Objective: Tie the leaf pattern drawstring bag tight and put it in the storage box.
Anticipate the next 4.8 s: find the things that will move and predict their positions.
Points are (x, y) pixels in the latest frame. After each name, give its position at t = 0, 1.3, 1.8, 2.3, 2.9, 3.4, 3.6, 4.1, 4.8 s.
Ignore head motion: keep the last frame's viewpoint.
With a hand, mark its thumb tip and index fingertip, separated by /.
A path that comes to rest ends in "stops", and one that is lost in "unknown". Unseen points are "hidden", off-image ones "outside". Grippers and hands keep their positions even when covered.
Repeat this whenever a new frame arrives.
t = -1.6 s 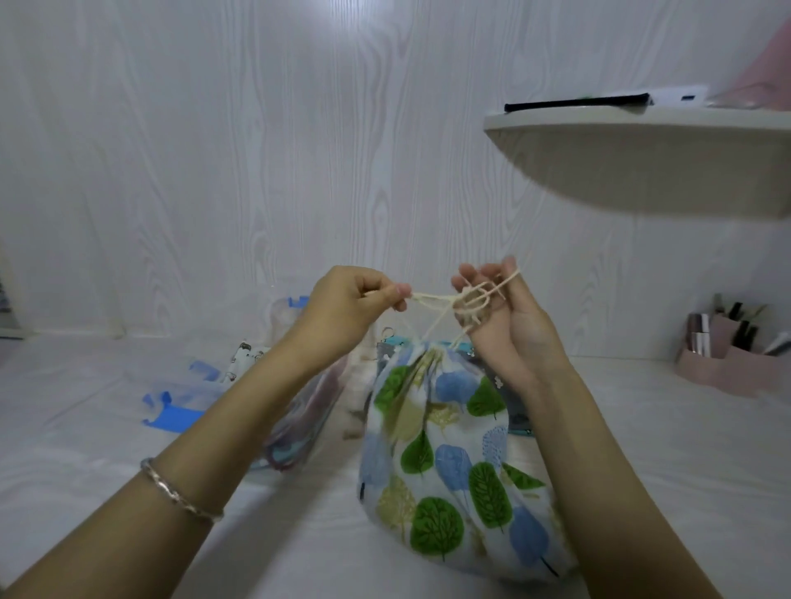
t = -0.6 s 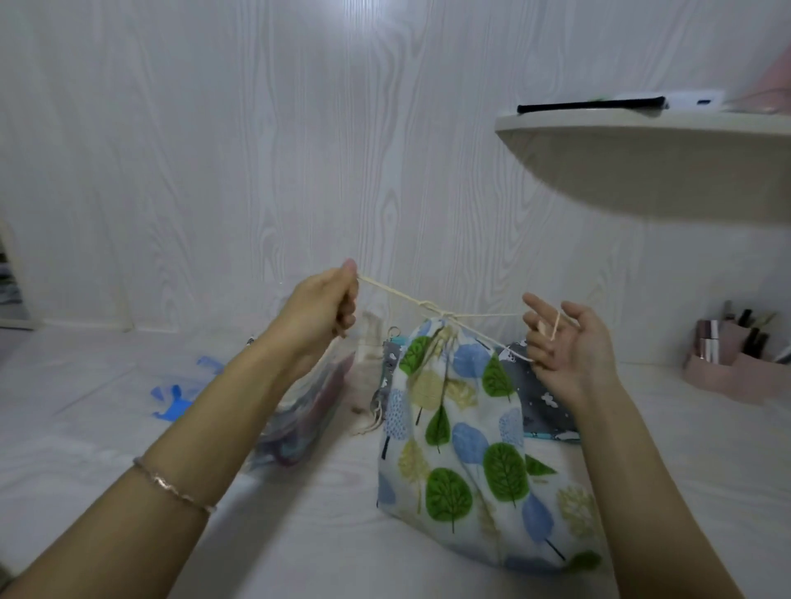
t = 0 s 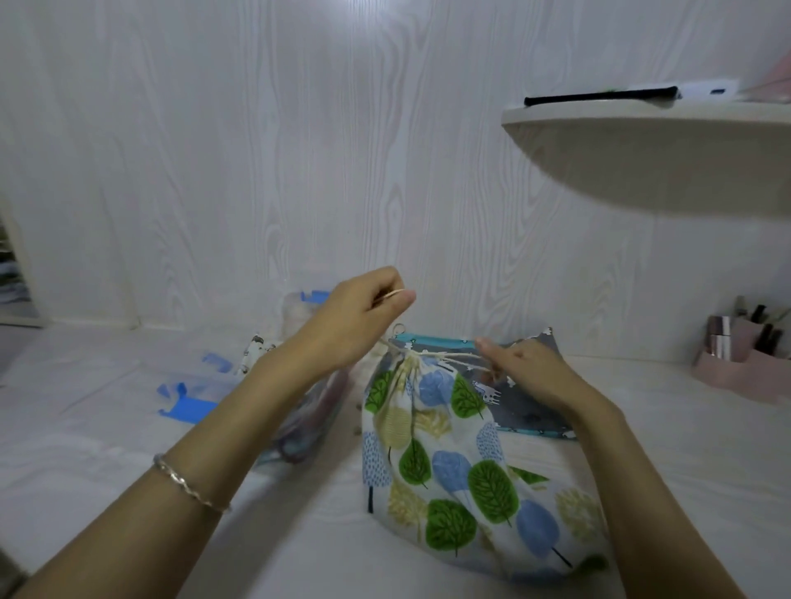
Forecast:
left hand: (411, 291)/(394, 313) (434, 317)/(421, 287) (457, 332)/(450, 293) (446, 358)/(439, 333) (431, 352)/(429, 337) (433, 369)/(441, 359) (438, 367)/(428, 357) (441, 371)/(434, 363) (434, 357)/(441, 364)
right hand: (475, 338)/(496, 392) (486, 292)/(475, 304) (435, 355)/(425, 367) (434, 357)/(431, 370) (432, 346)/(423, 364) (434, 347)/(439, 344) (432, 349)/(436, 348) (431, 366)/(437, 378) (436, 356)/(444, 368)

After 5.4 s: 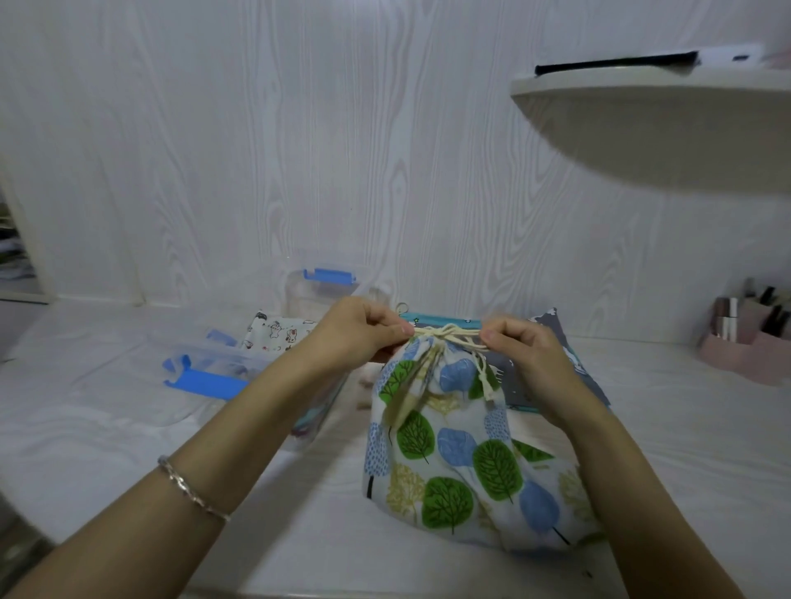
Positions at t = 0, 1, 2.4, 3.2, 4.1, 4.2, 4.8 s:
leaf pattern drawstring bag: (460, 450) (470, 442) (476, 433) (452, 207) (272, 260) (272, 273) (294, 316)
left hand: (409, 330)/(413, 337) (430, 295)/(439, 315) (415, 274)/(421, 294) (412, 209)/(479, 251) (260, 221)/(310, 264) (282, 243)/(311, 283) (302, 345)/(302, 353)
right hand: (478, 333)/(478, 348) (492, 309)/(474, 308) (436, 326)/(419, 315) (493, 113)/(462, 94) (256, 321)/(252, 320) (253, 338)/(253, 339) (304, 320)/(311, 306)

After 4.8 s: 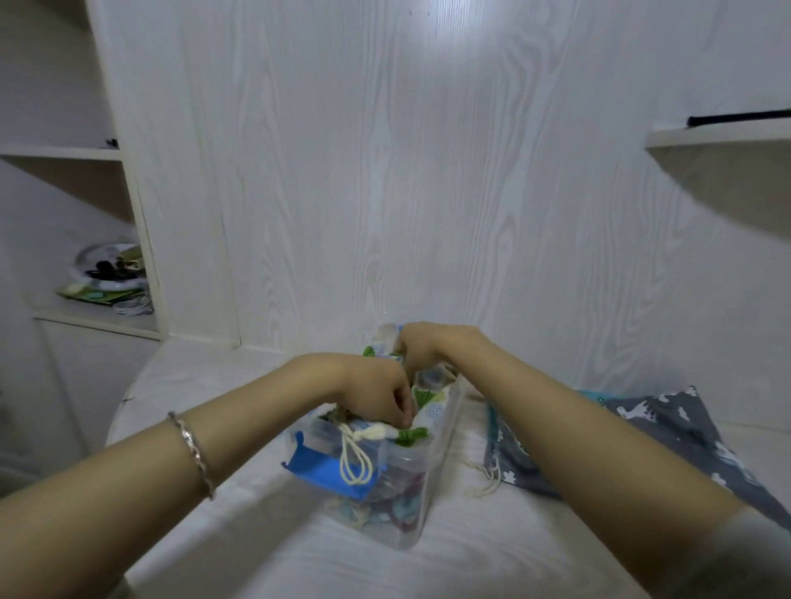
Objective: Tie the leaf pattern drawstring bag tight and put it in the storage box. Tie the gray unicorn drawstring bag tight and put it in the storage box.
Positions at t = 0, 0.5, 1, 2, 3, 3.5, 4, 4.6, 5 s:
leaf pattern drawstring bag: (418, 398) (415, 398) (395, 392) (450, 431) stops
gray unicorn drawstring bag: (643, 438) (643, 438) (643, 438) (643, 451) (671, 377) (659, 403) (567, 438) (567, 453) (574, 461)
left hand: (412, 422)/(409, 428) (395, 427)/(414, 435) unknown
right hand: (404, 384)/(413, 370) (392, 405)/(383, 360) (399, 409)/(397, 365) (562, 478)/(546, 470) (788, 278)/(764, 280) outside/(781, 181) (700, 358)/(695, 347) (636, 502)/(628, 432) (763, 400)/(704, 395)

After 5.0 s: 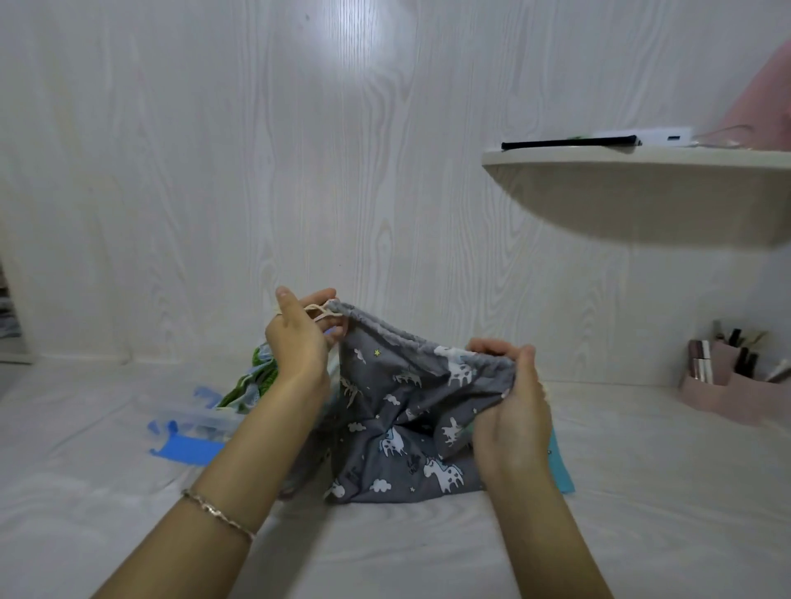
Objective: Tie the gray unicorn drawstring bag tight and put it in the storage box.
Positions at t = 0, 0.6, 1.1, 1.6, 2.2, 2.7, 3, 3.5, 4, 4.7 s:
gray unicorn drawstring bag: (408, 411) (403, 437) (405, 470) (411, 476) (411, 465) (412, 458) (412, 471) (411, 460) (413, 448) (408, 448)
left hand: (278, 292)/(334, 297) (213, 259)/(237, 294) (442, 308)/(451, 324) (432, 344)/(418, 336) (382, 383)/(385, 393) (434, 353)/(437, 390) (478, 418)/(444, 443) (435, 359)/(436, 391) (395, 324)/(407, 349) (415, 321)/(425, 346)
right hand: (530, 348)/(489, 347) (533, 367)/(517, 389) (387, 385)/(390, 387) (433, 342)/(411, 364) (451, 349)/(430, 365) (440, 353)/(446, 388) (439, 372)/(442, 378) (429, 400)/(422, 390) (518, 333)/(516, 375) (438, 403)/(411, 388)

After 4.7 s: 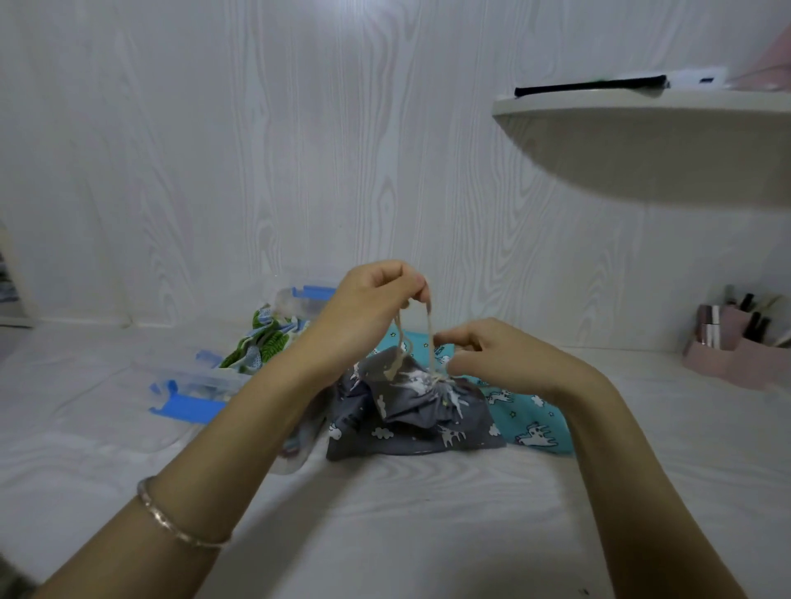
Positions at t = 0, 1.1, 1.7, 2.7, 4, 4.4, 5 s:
gray unicorn drawstring bag: (412, 408) (418, 407) (417, 415) (425, 420) (422, 410) (427, 425) (418, 439)
left hand: (419, 277)/(430, 304) (425, 322)/(434, 322) (457, 345)/(468, 347) (445, 355)/(433, 373) (418, 337)/(422, 338) (437, 355)/(426, 364) (425, 370)/(437, 363)
right hand: (442, 363)/(415, 349) (468, 327)/(448, 350) (452, 333)/(448, 365) (449, 360)/(441, 370) (485, 349)/(484, 369) (447, 360)/(445, 404) (414, 399)/(424, 426)

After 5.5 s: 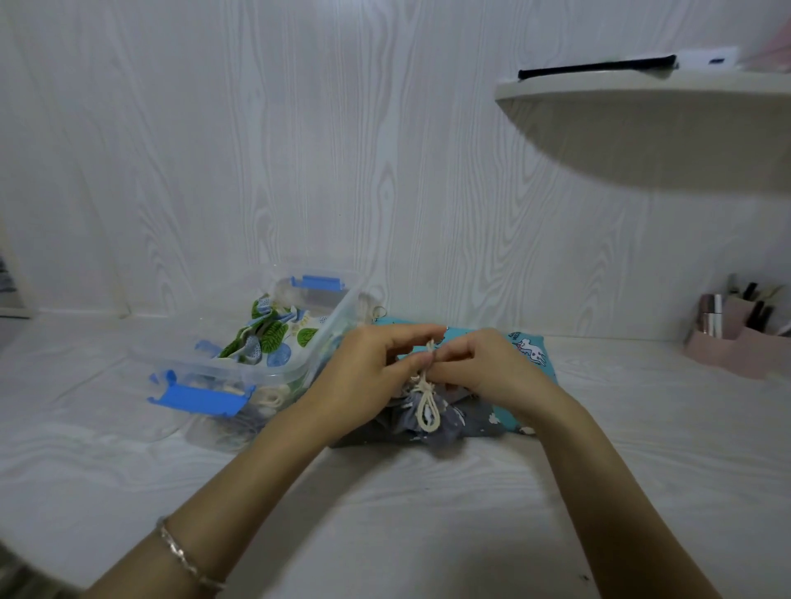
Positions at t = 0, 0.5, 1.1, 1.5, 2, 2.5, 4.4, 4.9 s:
gray unicorn drawstring bag: (423, 414) (413, 406) (415, 410) (417, 407) (417, 402) (419, 397) (292, 209) (275, 294)
left hand: (430, 356)/(447, 328) (426, 354)/(412, 340) (438, 345)/(419, 275) (438, 331)/(443, 333) (429, 315)/(428, 343) (399, 319)/(402, 328) (270, 189)/(327, 215) (277, 281)/(269, 281)
right hand: (424, 375)/(423, 381) (428, 366)/(418, 361) (433, 340)/(418, 338) (438, 342)/(431, 357) (430, 328)/(443, 323) (484, 333)/(489, 352) (277, 193)/(271, 200) (221, 325)/(250, 340)

